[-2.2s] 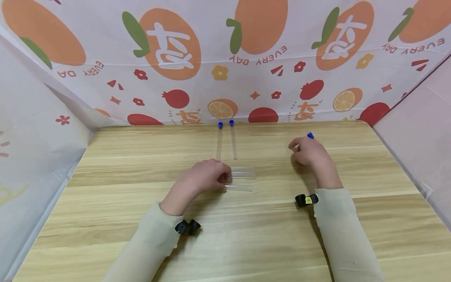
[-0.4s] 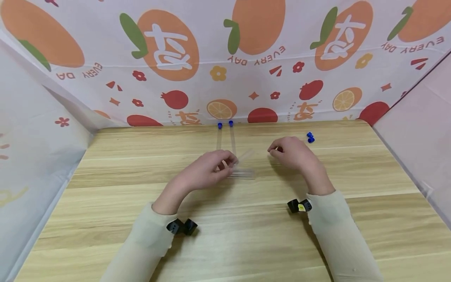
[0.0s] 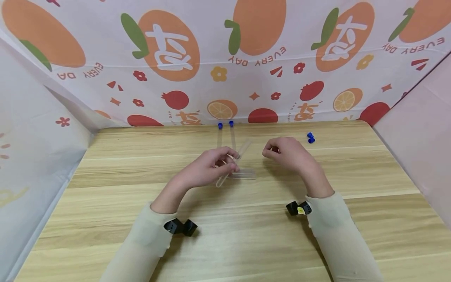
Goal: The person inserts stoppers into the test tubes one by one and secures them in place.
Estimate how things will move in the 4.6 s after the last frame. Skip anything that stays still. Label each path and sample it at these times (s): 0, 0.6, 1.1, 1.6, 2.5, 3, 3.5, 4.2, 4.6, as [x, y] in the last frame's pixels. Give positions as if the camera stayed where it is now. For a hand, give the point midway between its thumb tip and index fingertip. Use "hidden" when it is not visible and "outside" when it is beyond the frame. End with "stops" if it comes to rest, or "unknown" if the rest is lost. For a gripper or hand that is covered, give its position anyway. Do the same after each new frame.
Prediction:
blue stopper: hidden hidden [256, 146] [258, 138] [256, 136] [254, 138] [254, 141] [252, 146] [251, 144]
right hand: [253, 154] [246, 150] [244, 141] [246, 134] [246, 134] [245, 138] [243, 140] [242, 146] [241, 144]

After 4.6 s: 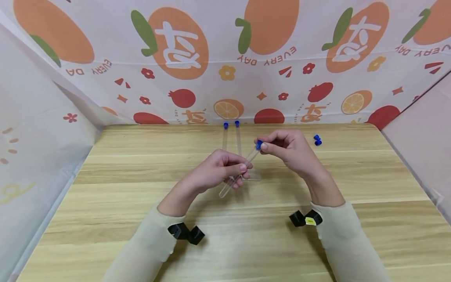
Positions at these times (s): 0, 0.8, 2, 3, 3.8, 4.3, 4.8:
clear test tube: [240, 171] [245, 170] [252, 170] [251, 172] [254, 164] stops
blue stopper: [259, 145] [265, 137] [265, 133] [263, 139] [274, 134] [274, 140] [273, 134]
left hand: [237, 168] [242, 165] [247, 171] [243, 174] [249, 168] [250, 170] [249, 165]
right hand: [249, 145] [255, 135] [254, 131] [253, 137] [266, 132] [268, 140] [266, 132]

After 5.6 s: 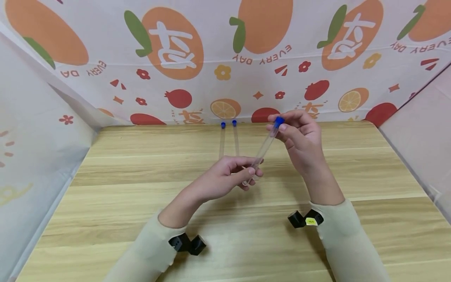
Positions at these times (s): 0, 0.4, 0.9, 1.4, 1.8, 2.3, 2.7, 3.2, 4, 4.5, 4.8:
clear test tube: [261, 154] [254, 151] [243, 144] [244, 149] [251, 143] [254, 144] [253, 144] [251, 141] [245, 140] stops
blue stopper: [279, 122] [265, 119] [249, 116] [244, 119] [249, 116] [252, 121] [250, 126] [248, 123] [240, 123] stops
left hand: [248, 168] [242, 160] [231, 150] [232, 152] [239, 145] [241, 147] [243, 145] [243, 145] [236, 140] [232, 165] [232, 177]
right hand: [269, 121] [257, 121] [242, 134] [237, 141] [242, 140] [243, 143] [243, 144] [241, 144] [245, 141] [279, 131] [290, 137]

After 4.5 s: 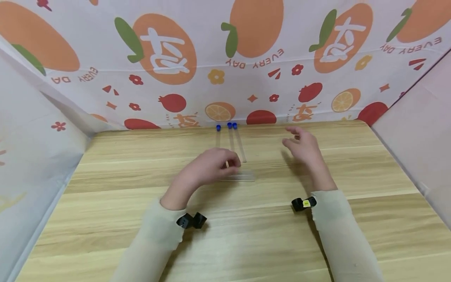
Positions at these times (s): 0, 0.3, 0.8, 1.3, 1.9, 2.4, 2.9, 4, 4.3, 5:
clear test tube: [233, 179] [233, 179] [238, 182] [238, 185] [236, 193] [240, 188] [242, 170] [245, 166] [244, 165] [248, 169]
blue stopper: hidden hidden hidden hidden hidden [295, 146] hidden [268, 135] [266, 135] [263, 135]
left hand: [227, 169] [227, 181] [226, 185] [225, 187] [221, 195] [225, 190] [239, 167] [240, 158] [242, 156] [247, 161]
right hand: [273, 133] [284, 139] [287, 144] [289, 148] [288, 148] [277, 144] [261, 135] [258, 130] [256, 130] [254, 130]

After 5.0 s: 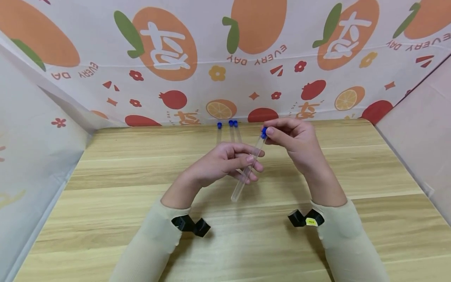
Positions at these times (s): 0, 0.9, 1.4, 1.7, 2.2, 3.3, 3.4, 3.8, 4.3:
right hand: [255, 128] [251, 134] [251, 133] [252, 132] [250, 133] [252, 137] [251, 136] [259, 128] [261, 126]

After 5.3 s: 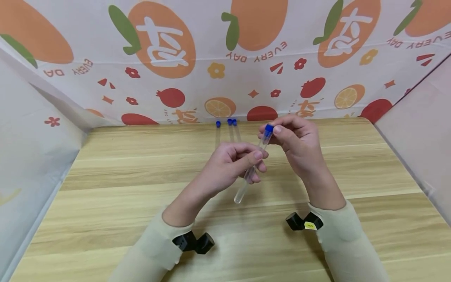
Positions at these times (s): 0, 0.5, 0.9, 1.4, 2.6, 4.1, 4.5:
clear test tube: [253, 167] [259, 166] [258, 167] [258, 170] [260, 164] [259, 160] [257, 153]
blue stopper: [268, 130] [274, 125] [273, 126] [273, 129] [270, 125] [272, 123] [267, 120]
left hand: [254, 158] [259, 160] [257, 160] [258, 162] [258, 158] [256, 155] [250, 149]
right hand: [262, 127] [266, 122] [263, 124] [263, 127] [262, 121] [262, 118] [254, 120]

